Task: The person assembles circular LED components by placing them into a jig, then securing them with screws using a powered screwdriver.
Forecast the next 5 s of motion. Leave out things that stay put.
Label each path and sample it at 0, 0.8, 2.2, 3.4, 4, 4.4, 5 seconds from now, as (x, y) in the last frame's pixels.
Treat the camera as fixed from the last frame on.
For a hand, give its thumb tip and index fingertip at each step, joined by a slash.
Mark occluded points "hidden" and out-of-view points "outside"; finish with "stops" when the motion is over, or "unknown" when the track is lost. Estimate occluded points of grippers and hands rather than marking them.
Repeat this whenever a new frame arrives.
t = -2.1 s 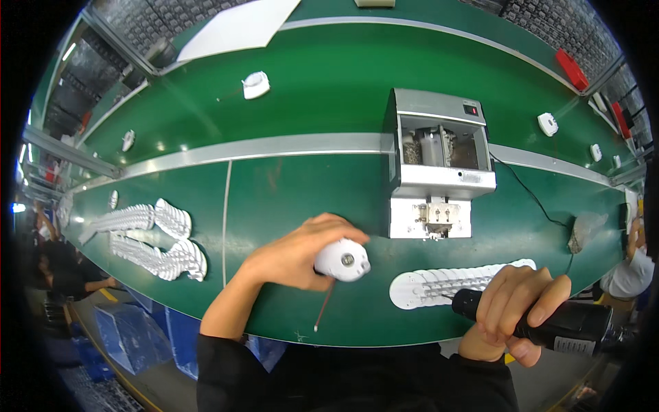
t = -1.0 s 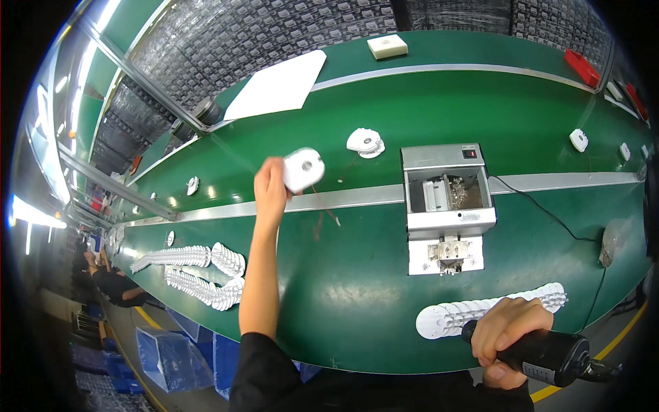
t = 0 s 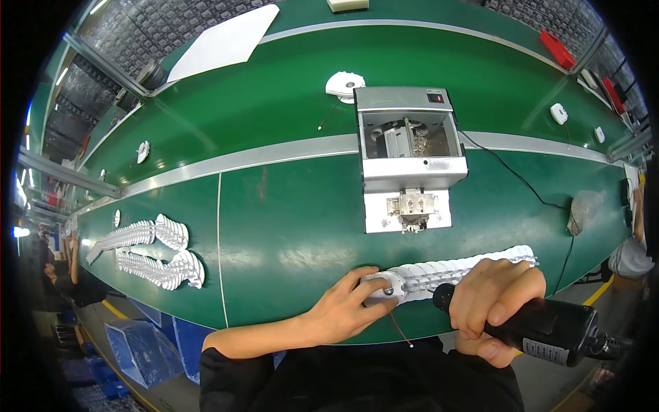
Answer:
black electric screwdriver: (527, 322) (531, 267) (482, 292) (490, 244) (470, 321) (459, 335) (524, 297)
white round LED component: (385, 288) (390, 284) (386, 286) (376, 280) (377, 280) (377, 280) (308, 217)
left hand: (379, 310)/(391, 303) (387, 308)/(403, 301) (395, 308)/(405, 300) (393, 300)/(401, 293) (390, 302)/(400, 293) (386, 306)/(399, 295) (325, 235)/(330, 190)
right hand: (470, 350)/(494, 319) (494, 303)/(526, 235) (428, 303)/(452, 266) (456, 260)/(486, 206) (418, 325)/(444, 293) (408, 334)/(426, 311) (485, 326)/(521, 273)

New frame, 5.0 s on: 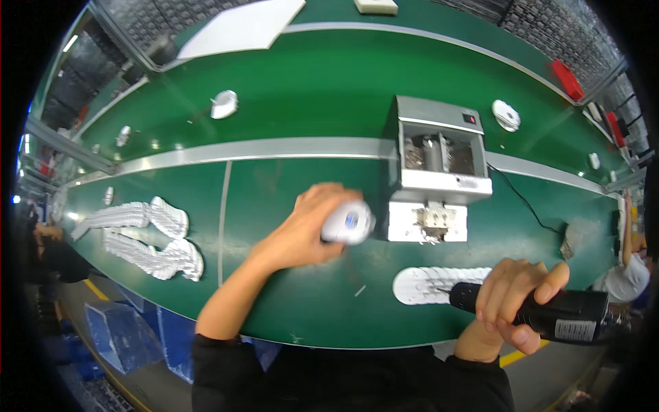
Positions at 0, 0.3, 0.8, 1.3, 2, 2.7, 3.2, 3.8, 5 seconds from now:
black electric screwdriver: (541, 311) (539, 319) (536, 319) (536, 325) (542, 319) (551, 227) (522, 265) (487, 300) (493, 306)
white round LED component: (349, 222) (426, 103) stops
white round LED component: (223, 104) (223, 104) (268, 112) (327, 225) (412, 287) (408, 287) (397, 287) stops
left hand: (340, 239)/(353, 195) (267, 127)/(246, 108) (252, 110)/(253, 117) (307, 246)/(315, 231) (387, 309)/(413, 303) (400, 307)/(411, 302) (391, 307)/(403, 301) stops
right hand: (505, 336)/(540, 291) (496, 339)/(528, 300) (488, 339)/(518, 299) (483, 339)/(517, 303) (494, 338)/(524, 306) (513, 228)/(539, 174) (484, 272)/(507, 230) (431, 308)/(454, 275) (462, 318)/(492, 279)

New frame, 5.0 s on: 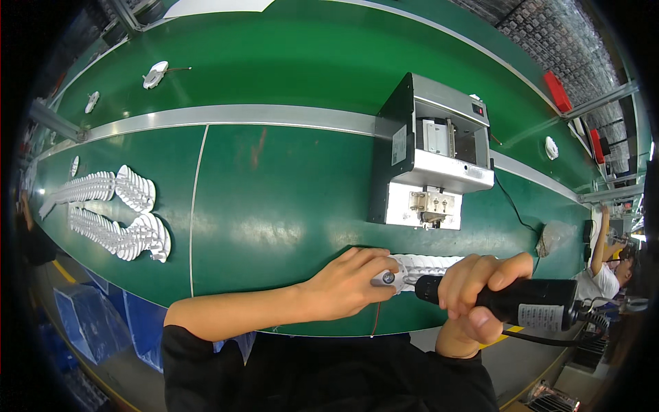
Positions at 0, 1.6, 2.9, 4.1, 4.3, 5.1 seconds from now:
black electric screwdriver: (507, 300) (521, 331) (527, 334) (526, 204) (522, 258) (468, 303)
white round LED component: (387, 276) (409, 66) stops
white round LED component: (155, 74) (178, 67) (438, 283) (386, 285) (373, 282) (364, 280)
left hand: (377, 297)/(391, 291) (199, 84)/(175, 68) (369, 297)/(385, 290) (364, 294)/(375, 290) stops
right hand: (476, 312)/(504, 272) (477, 346)/(523, 299) (470, 346)/(515, 302) (476, 202)/(505, 160) (487, 261)/(513, 212) (402, 305)/(432, 274)

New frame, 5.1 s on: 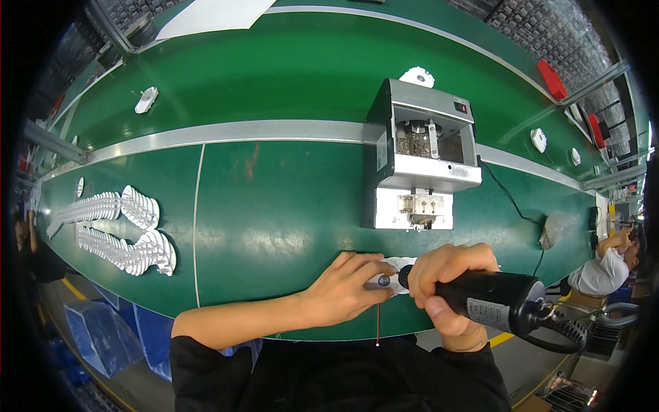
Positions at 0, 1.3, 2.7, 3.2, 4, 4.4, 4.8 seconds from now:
black electric screwdriver: (484, 296) (534, 238) (492, 308) (480, 331) (530, 301) (532, 299) (523, 302)
white round LED component: (383, 279) (380, 280) (375, 276) (377, 278) (375, 58) stops
white round LED component: (146, 100) (146, 100) (146, 100) (146, 100) (236, 73) (247, 96) (255, 178)
left hand: (378, 301)/(389, 294) (379, 299)/(390, 294) (378, 303)/(391, 293) (373, 309)/(390, 296) (247, 106)/(233, 79) (236, 90)/(237, 104) (248, 197)/(249, 181)
right hand: (420, 304)/(448, 271) (523, 242)/(549, 189) (444, 323)/(480, 284) (425, 334)/(451, 307) (485, 322)/(519, 281) (493, 319)/(519, 277) (477, 324)/(507, 283)

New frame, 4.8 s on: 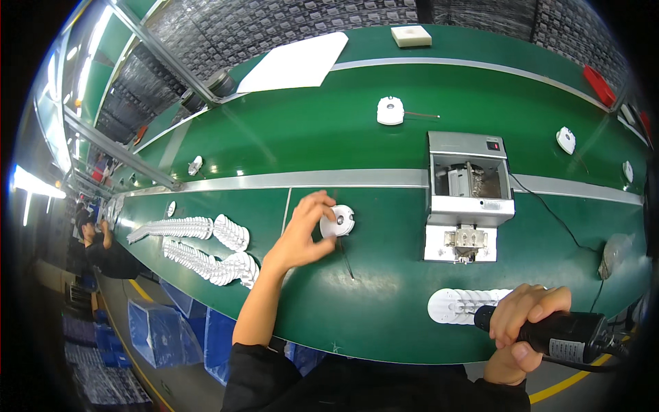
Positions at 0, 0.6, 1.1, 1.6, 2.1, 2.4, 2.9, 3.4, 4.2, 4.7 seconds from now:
black electric screwdriver: (549, 332) (547, 327) (555, 304) (547, 225) (532, 244) (512, 297) (499, 310) (545, 241) (497, 318) (485, 345)
white round LED component: (337, 220) (439, 296) (443, 295) (431, 297) (420, 299) (415, 298) stops
left hand: (331, 233)/(332, 219) (417, 323)/(435, 318) (425, 326)/(441, 320) (437, 324)/(439, 319) (426, 326)/(430, 322) (428, 326)/(431, 321) (426, 325)/(431, 320) (427, 324)/(431, 320) (424, 326)/(432, 320) (418, 330)/(432, 320)
right hand: (506, 349)/(536, 312) (503, 348)/(531, 311) (523, 329)/(553, 277) (510, 231)/(528, 173) (493, 250)/(517, 209) (474, 308)/(502, 267) (447, 312)/(471, 284) (518, 246)/(546, 187) (458, 335)/(488, 299) (441, 345)/(459, 322)

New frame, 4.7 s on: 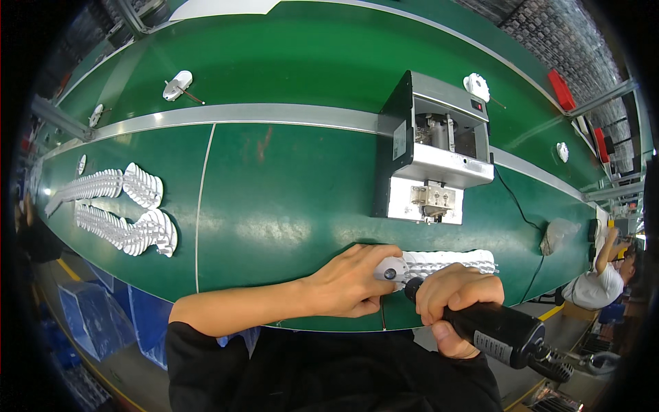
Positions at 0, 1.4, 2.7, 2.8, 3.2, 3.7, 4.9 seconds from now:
black electric screwdriver: (486, 325) (538, 305) (554, 204) (543, 195) (522, 267) (502, 288) (525, 243)
white round LED component: (390, 271) (398, 58) stops
white round LED component: (177, 85) (314, 182) (413, 270) (411, 270) (400, 266) (401, 264) (391, 263)
left hand: (375, 299)/(391, 288) (264, 210)/(294, 164) (391, 287)/(400, 283) (392, 288)/(401, 283) (389, 286)/(402, 280) (388, 288)/(405, 280) (386, 284)/(399, 278)
right hand: (429, 325)/(456, 301) (493, 317)/(530, 283) (517, 201)/(539, 153) (504, 192)/(525, 146) (490, 274)/(515, 235) (451, 289)/(482, 258) (499, 253)/(522, 210)

